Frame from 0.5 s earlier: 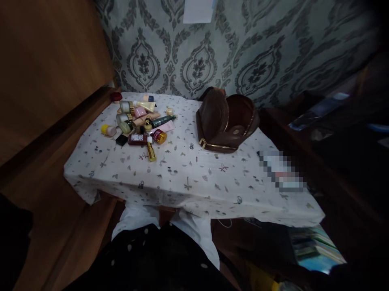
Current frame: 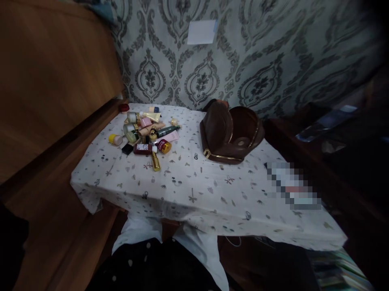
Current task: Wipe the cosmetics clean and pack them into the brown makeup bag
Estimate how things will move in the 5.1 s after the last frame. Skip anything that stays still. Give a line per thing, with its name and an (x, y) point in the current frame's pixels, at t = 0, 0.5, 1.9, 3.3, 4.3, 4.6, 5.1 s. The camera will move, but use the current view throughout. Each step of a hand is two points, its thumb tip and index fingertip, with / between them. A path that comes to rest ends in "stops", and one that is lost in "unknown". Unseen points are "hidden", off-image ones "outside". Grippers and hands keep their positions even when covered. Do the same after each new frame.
red jar with gold lid: (123, 107) (123, 107) (127, 107) (140, 112) (123, 101) (152, 111) (171, 137)
frosted jar with gold lid: (129, 129) (129, 129) (129, 129) (129, 129) (129, 129) (132, 127) (136, 125)

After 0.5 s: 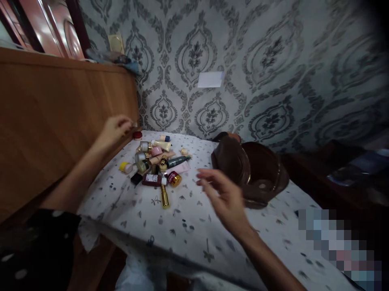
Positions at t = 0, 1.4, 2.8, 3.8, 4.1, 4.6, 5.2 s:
red jar with gold lid: (137, 135) (140, 135) (151, 141) (138, 132) (164, 144) (181, 170) (180, 171)
frosted jar with gold lid: (140, 158) (140, 158) (140, 158) (140, 158) (143, 157) (147, 155) (146, 146)
left hand: (134, 129)/(135, 130) (144, 135)/(143, 132) (156, 145)/(156, 137) (146, 133)/(140, 127) (166, 146)/(161, 136) (150, 160)/(152, 153) (149, 157)/(151, 151)
right hand: (192, 180)/(188, 174) (175, 171)/(171, 160) (175, 165)/(172, 155) (178, 162)/(179, 153) (173, 152)/(173, 147) (182, 165)/(181, 165) (183, 165)/(181, 166)

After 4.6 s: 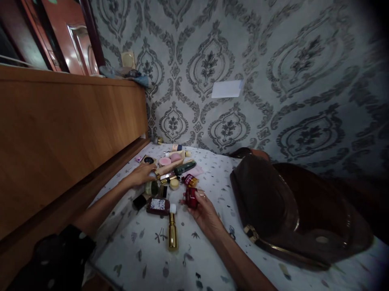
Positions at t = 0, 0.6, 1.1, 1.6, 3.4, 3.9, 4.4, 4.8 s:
red jar with gold lid: (191, 197) (191, 199) (192, 198) (191, 197) (203, 192) (202, 192) (199, 211) (202, 217)
white wipe: hidden hidden hidden hidden (185, 189) (182, 187) (176, 197) (180, 214)
frosted jar with gold lid: (152, 173) (152, 162) (152, 154) (150, 159) stops
left hand: (155, 179)/(157, 171) (155, 175)/(158, 167) (154, 161)/(151, 147) (147, 166)/(146, 166) (175, 187)/(174, 185) (175, 185)/(184, 179) (178, 193)/(177, 189) (182, 200)/(185, 195)
right hand: (194, 192)/(191, 191) (194, 193)/(191, 191) (196, 193)/(193, 192) (194, 195)/(193, 191) (207, 188)/(203, 187) (207, 186)/(199, 186) (190, 217)/(197, 202) (196, 224)/(202, 208)

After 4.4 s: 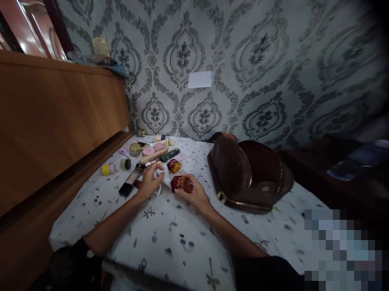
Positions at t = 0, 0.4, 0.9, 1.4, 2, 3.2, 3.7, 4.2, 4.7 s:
red jar with gold lid: (181, 185) (184, 190) (178, 190) (179, 190) (177, 192) (176, 197) (174, 205) (181, 194) (181, 195)
white wipe: (162, 178) (166, 191) (169, 183) (173, 188) (169, 183) (166, 185) (168, 185) (170, 186) (174, 183)
left hand: (163, 174)/(162, 170) (167, 179)/(169, 174) (170, 178)/(174, 170) (178, 180)/(181, 177) (172, 182)/(175, 176) (176, 161)/(169, 175) unknown
right hand: (174, 191)/(180, 179) (179, 197)/(184, 184) (177, 199)/(179, 181) (175, 202)/(177, 182) (171, 203)/(177, 189) (170, 209)/(173, 189) (169, 222)/(171, 197) (174, 207)/(177, 188) (174, 206)/(177, 191)

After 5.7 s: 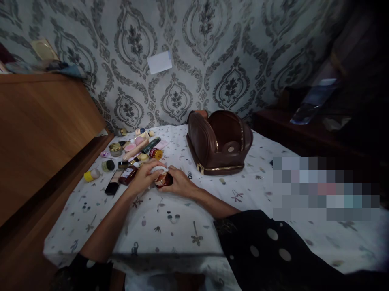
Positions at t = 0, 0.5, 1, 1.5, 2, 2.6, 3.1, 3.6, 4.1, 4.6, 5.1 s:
white wipe: (157, 170) (157, 174) (154, 174) (151, 171) (148, 175) (155, 181) (162, 181) (160, 176) (157, 172) (155, 167) (147, 178)
left hand: (163, 169)/(166, 169) (163, 174)/(166, 173) (160, 173)/(163, 172) (156, 169)/(158, 169) (153, 174)/(155, 173) (157, 182)/(162, 180) (162, 182)/(166, 180) (161, 179)/(164, 180) (159, 175)/(164, 177) (162, 167)/(161, 168) (159, 171)/(155, 169)
right hand: (158, 189)/(164, 179) (159, 190)/(161, 177) (159, 190)/(158, 175) (159, 191)/(157, 174) (159, 190)/(157, 175) (159, 190)/(157, 175) (161, 188)/(158, 168) (163, 186)/(164, 152) (161, 187)/(163, 152) (159, 187)/(158, 157) (160, 188)/(159, 165)

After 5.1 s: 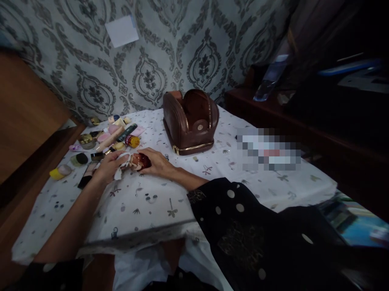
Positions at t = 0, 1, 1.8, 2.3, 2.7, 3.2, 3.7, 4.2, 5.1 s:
white wipe: (122, 167) (131, 167) (131, 170) (131, 171) (132, 165) (134, 157) (135, 155) (137, 157) (132, 162)
right hand: (138, 174)/(135, 152) (140, 167)/(139, 147) (140, 175)/(138, 154) (144, 171)/(136, 156) (140, 166)/(137, 153) (139, 155)/(139, 154) (140, 156)/(138, 151) (140, 154)/(142, 154) (141, 157)/(139, 149)

